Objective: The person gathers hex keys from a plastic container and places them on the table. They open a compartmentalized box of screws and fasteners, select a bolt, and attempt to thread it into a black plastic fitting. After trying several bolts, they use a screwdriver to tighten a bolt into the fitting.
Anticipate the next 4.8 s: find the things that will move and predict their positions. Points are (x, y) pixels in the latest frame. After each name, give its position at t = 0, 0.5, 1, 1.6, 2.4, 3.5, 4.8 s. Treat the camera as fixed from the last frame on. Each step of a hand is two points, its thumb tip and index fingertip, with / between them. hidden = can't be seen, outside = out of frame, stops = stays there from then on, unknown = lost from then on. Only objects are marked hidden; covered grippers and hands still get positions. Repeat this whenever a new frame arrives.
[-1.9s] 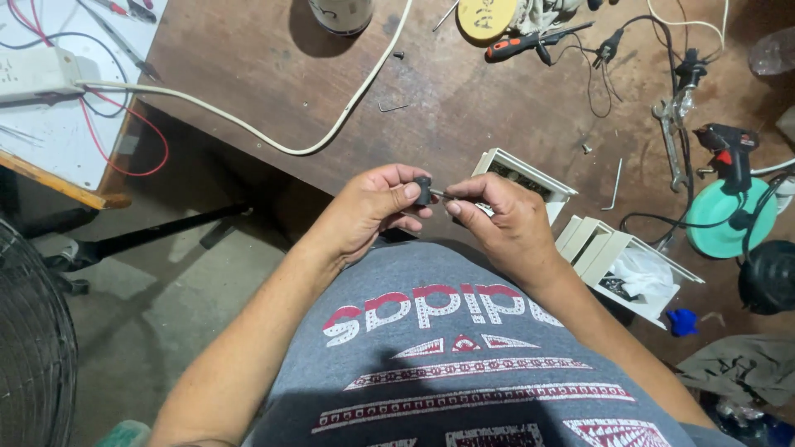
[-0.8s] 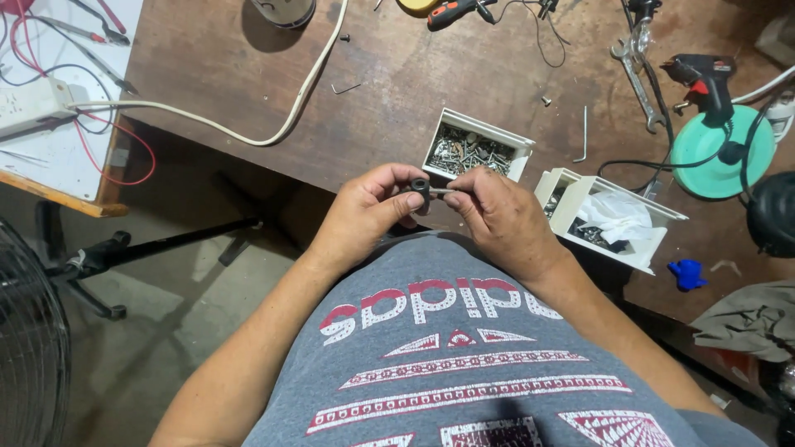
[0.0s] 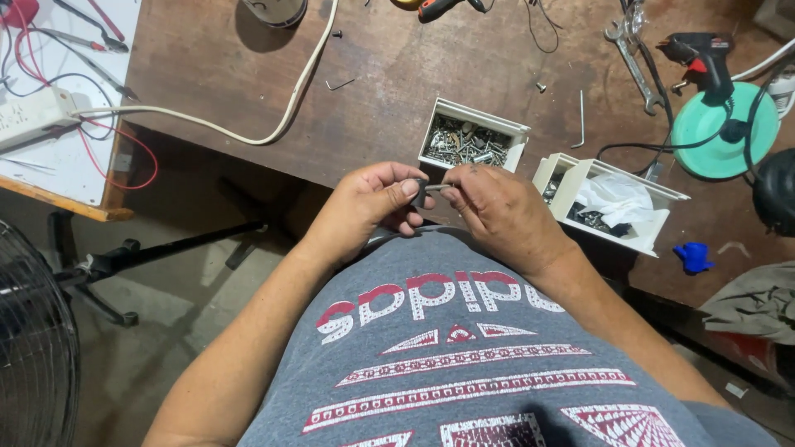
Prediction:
black plastic fitting: (417, 192) (416, 193) (400, 175) (373, 131) (284, 93) (254, 80) (249, 61)
silver bolt: (436, 187) (433, 192) (427, 179) (390, 128) (304, 103) (277, 77) (269, 61)
flathead screwdriver with dark handle: outside outside outside outside outside outside (411, 125)
left hand: (417, 184)/(427, 180) (416, 190)/(423, 176) (409, 181)/(416, 163) (380, 124)/(393, 123) (299, 105)/(297, 103) (274, 78)/(270, 90) (274, 62)/(276, 66)
right hand: (441, 181)/(444, 185) (444, 183)/(451, 216) (475, 156)/(445, 182) (425, 131)/(414, 140) (455, 50)/(453, 64) outside (381, 85)/(376, 60)

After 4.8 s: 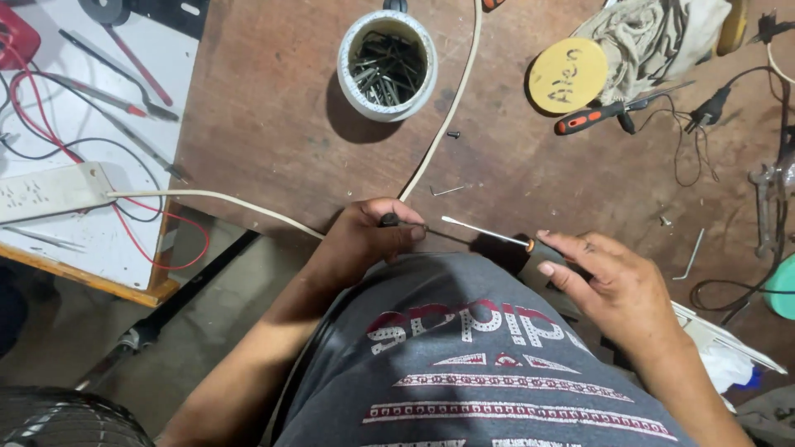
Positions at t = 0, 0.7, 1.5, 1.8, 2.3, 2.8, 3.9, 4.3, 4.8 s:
black plastic fitting: (389, 221) (401, 235) (406, 240) (403, 241) (410, 246) (409, 240) hidden hidden hidden
silver bolt: (415, 226) (426, 242) (429, 247) (428, 249) (432, 253) (431, 245) (435, 246) (438, 237) (438, 235)
flathead screwdriver with dark handle: (524, 245) (525, 261) (525, 268) (526, 267) (531, 277) (525, 269) (529, 263) (521, 269) (515, 268)
left hand: (423, 232)/(421, 230) (436, 248)/(435, 246) (440, 256)/(440, 252) (437, 257)/(439, 254) (441, 262)/(438, 260) (438, 253)/(435, 250) (434, 217)/(424, 253) (440, 195)/(434, 230) (439, 201)/(424, 227)
right hand: (546, 272)/(541, 236) (549, 292)/(541, 260) (552, 298)/(542, 266) (552, 299)/(544, 268) (552, 299)/(548, 277) (544, 280)/(532, 289) (534, 288)/(531, 262) (525, 284)/(530, 290) (521, 274)/(535, 306)

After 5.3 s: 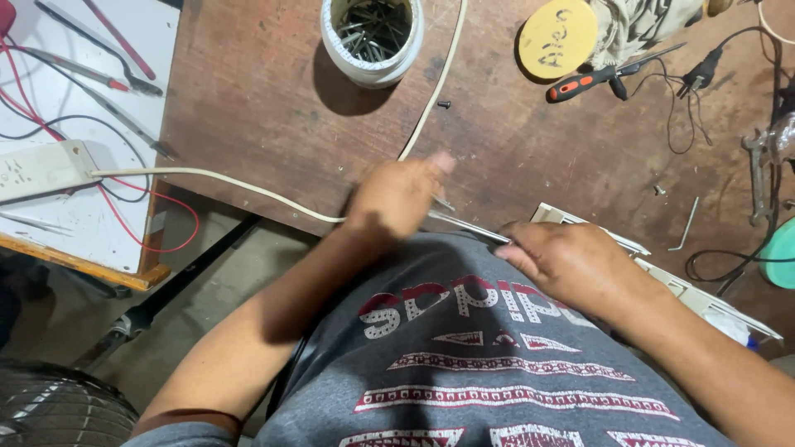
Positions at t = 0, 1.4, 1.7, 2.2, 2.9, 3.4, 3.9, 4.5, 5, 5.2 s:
silver bolt: (443, 204) (426, 220) (427, 219) (429, 223) (429, 221) (432, 222) (433, 224) (432, 226) (435, 229) (438, 230)
flathead screwdriver with dark handle: (508, 240) (521, 271) (522, 269) (524, 270) (523, 268) (524, 266) (526, 268) (525, 273) stops
left hand: (443, 155)/(435, 202) (420, 162)/(421, 223) (418, 169)/(422, 219) (417, 184)/(416, 218) (414, 183)/(416, 213) (424, 186)/(411, 217) (426, 191)/(401, 221) (421, 190)/(407, 221) (428, 195)/(412, 224) (433, 210)/(412, 222)
right hand: (502, 254)/(505, 238) (532, 276)/(510, 295) (539, 269)/(515, 287) (539, 271)/(518, 293) (536, 274)/(515, 290) (532, 273)/(508, 288) (538, 270)/(518, 287) (533, 282)/(513, 294) (535, 288)/(510, 294) (543, 278)/(518, 290)

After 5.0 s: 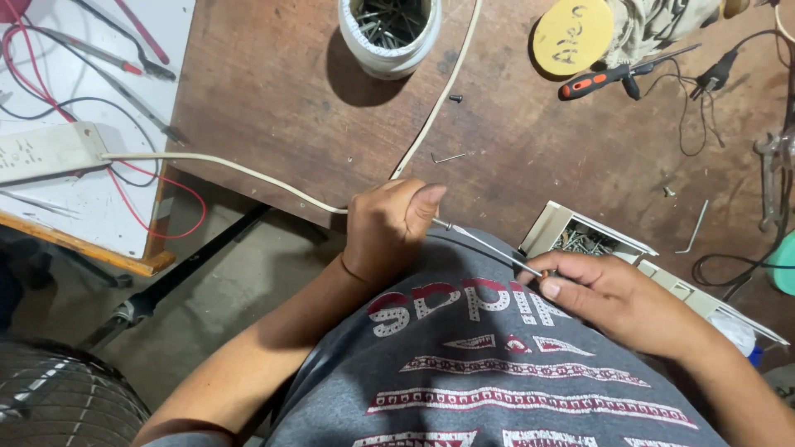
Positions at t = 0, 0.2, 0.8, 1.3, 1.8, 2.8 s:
black plastic fitting: hidden hidden hidden (419, 185) (429, 175) (436, 197)
silver bolt: (442, 223) (445, 224) (442, 215) (432, 183) (457, 176) (499, 163)
flathead screwdriver with dark handle: (537, 272) (537, 270) (533, 260) (549, 177) (552, 138) (522, 139)
left hand: (436, 189)/(419, 219) (442, 204)/(419, 216) (438, 176)/(411, 214) (414, 133)/(432, 179) (448, 169)/(451, 167) (442, 150)/(463, 182)
right hand: (541, 284)/(516, 291) (549, 275)/(523, 287) (540, 283)/(535, 254) (552, 202)/(551, 175) (531, 160)/(532, 123) (514, 168)/(520, 162)

